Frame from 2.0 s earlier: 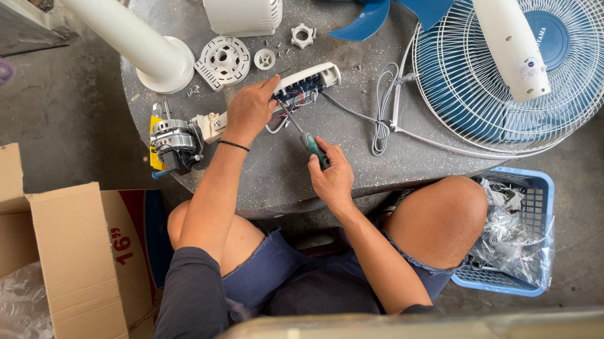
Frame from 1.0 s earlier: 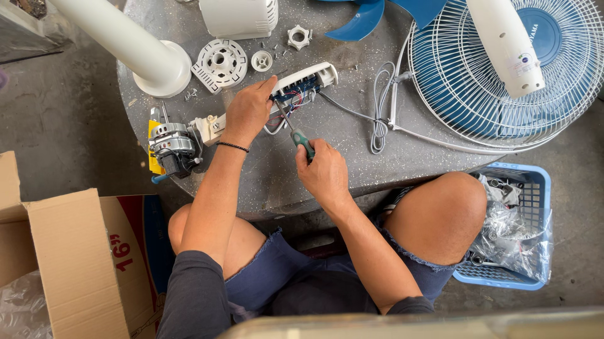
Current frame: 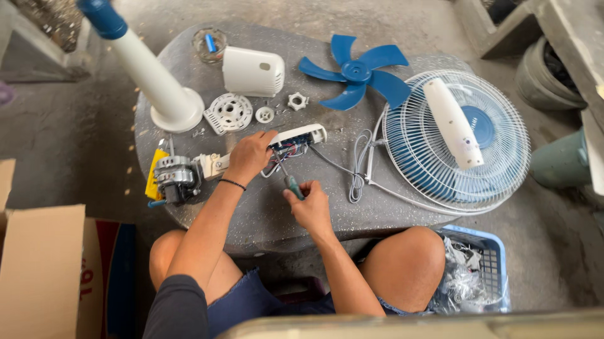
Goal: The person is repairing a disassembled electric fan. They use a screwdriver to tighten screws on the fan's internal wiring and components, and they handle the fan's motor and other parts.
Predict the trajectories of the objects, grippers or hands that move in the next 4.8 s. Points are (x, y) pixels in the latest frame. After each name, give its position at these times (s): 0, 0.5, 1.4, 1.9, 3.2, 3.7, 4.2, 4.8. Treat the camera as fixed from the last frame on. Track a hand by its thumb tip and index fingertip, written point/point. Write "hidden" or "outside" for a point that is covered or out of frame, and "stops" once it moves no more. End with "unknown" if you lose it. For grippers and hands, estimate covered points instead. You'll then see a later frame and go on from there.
green-handled screwdriver: (290, 181) (290, 182) (290, 182) (300, 196) (376, 152) (355, 181) (349, 186) (346, 187)
left hand: (271, 151)/(275, 133) (270, 152)/(276, 134) (271, 150)/(278, 133) (271, 150)/(277, 134) (277, 154)/(282, 125) (301, 167)/(310, 157) (295, 165)/(296, 159) (297, 171)/(301, 163)
right hand: (286, 189)/(300, 189) (291, 188)/(299, 192) (289, 189)/(298, 190) (299, 202)/(313, 192) (379, 163)/(388, 152) (360, 196)/(368, 179) (355, 198)/(361, 182) (354, 197)/(356, 183)

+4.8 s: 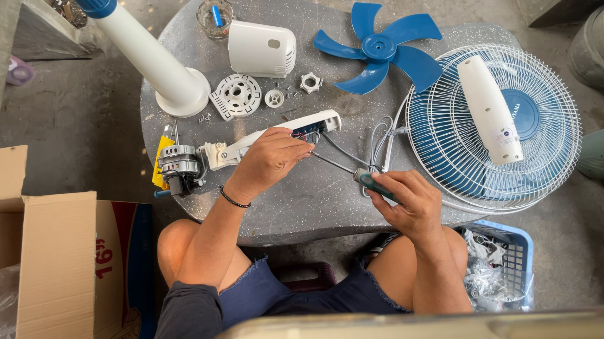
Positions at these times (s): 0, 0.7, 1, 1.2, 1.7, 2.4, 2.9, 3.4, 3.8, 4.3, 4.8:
green-handled screwdriver: (362, 177) (372, 168) (370, 166) (362, 168) (355, 161) (350, 156) (347, 155) (347, 152) stops
white fan neck housing with attached motor: (251, 144) (251, 144) (251, 144) (262, 133) stops
left hand: (308, 158)/(312, 150) (311, 156)/(299, 111) (327, 144)/(307, 109) (314, 141)/(310, 117) (314, 142)/(318, 115) stops
right hand: (370, 189)/(374, 174) (378, 179)/(388, 164) (371, 181)/(383, 170) (360, 178)/(373, 170) (351, 170)/(363, 164) (346, 170)/(364, 162) (342, 168)/(360, 165) (345, 162)/(357, 168) (342, 165)/(361, 163) (344, 160)/(357, 165) (346, 158)/(358, 164)

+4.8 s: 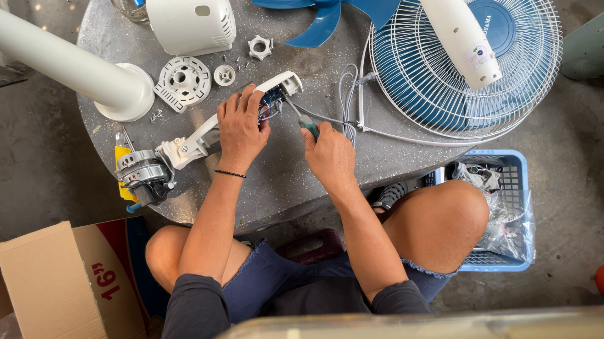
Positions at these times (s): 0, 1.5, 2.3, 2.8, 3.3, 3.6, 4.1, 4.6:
green-handled screwdriver: (305, 121) (302, 123) (304, 124) (304, 125) (304, 125) (305, 126) (303, 127) (304, 136)
white fan neck housing with attached motor: (215, 121) (214, 130) stops
left hand: (264, 122)/(260, 93) (242, 122)/(232, 108) (234, 119)/(231, 109) (235, 119)/(233, 110) (236, 118)/(233, 110) (234, 117)/(233, 109) (234, 118)/(235, 110) (236, 122)/(236, 110)
right hand: (303, 131)/(318, 134) (304, 139)/(313, 125) (303, 136)/(316, 128) (304, 140)/(317, 129) (303, 135)/(317, 132) (301, 140)/(320, 128) (298, 141)/(319, 128) (303, 149)/(318, 138)

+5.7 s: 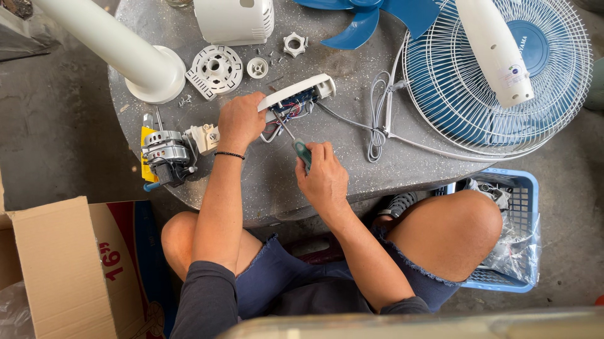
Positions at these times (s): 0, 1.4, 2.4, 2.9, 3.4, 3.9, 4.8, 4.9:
green-handled screwdriver: (298, 146) (296, 147) (322, 160) (324, 156) (325, 154) (323, 161) stops
left hand: (264, 108)/(265, 104) (265, 109)/(264, 101) (271, 118)/(270, 95) (281, 118)/(274, 94) stops
right hand: (298, 159)/(309, 147) (294, 158)/(307, 148) (325, 173)/(334, 156) (329, 169)/(331, 150) (326, 170)/(332, 146) (312, 106)/(301, 82) (317, 107)/(293, 88) (314, 107)/(294, 91)

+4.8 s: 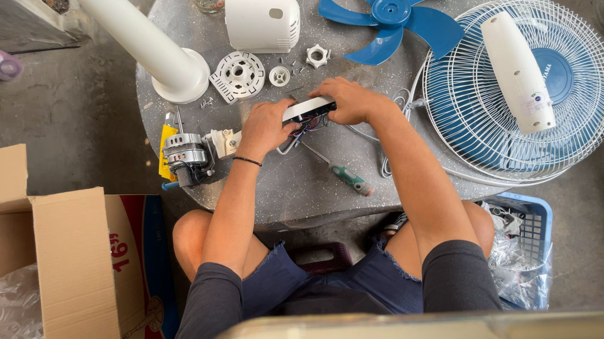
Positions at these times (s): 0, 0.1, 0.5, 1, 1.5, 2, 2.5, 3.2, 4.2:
left hand: (299, 127)/(294, 105) (298, 127)/(293, 105) (298, 127)/(293, 105) (299, 127)/(294, 106) (278, 117)/(275, 89) (281, 154)/(276, 148) (282, 169)/(272, 160) (234, 167)/(208, 135) (198, 175)/(171, 137)
right hand: (333, 116)/(311, 96) (330, 117)/(312, 99) (329, 115)/(313, 98) (341, 105)/(311, 87) (370, 154)/(362, 137) (326, 146)/(328, 135) (319, 133)/(324, 132) (367, 141)/(373, 126) (351, 131)/(354, 98)

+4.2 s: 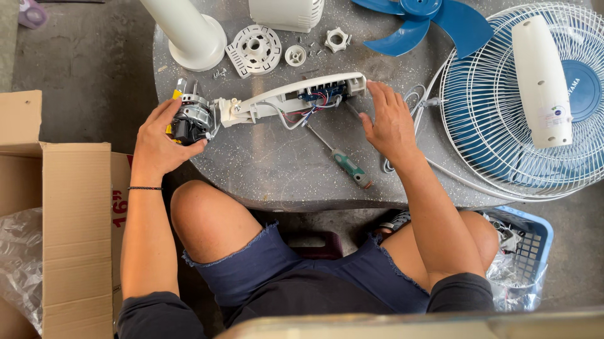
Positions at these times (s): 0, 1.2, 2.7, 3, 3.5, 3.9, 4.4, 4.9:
white fan neck housing with attached motor: (274, 100) (266, 100) (269, 111) (266, 108) (264, 117) (262, 109) (261, 103) (259, 109)
left hand: (202, 141)/(179, 100) (182, 92)/(162, 88) (203, 136)/(160, 93) (205, 130)/(154, 86) (144, 137)/(148, 128) (122, 87)/(134, 85) (145, 107)/(147, 106) (154, 107)/(161, 97)
right hand: (361, 117)/(369, 82) (342, 120)/(352, 90) (321, 132)/(324, 103) (320, 131)/(321, 102) (322, 128)/(318, 101) (320, 126)/(320, 97) (316, 125)/(317, 101) (316, 133)/(316, 104)

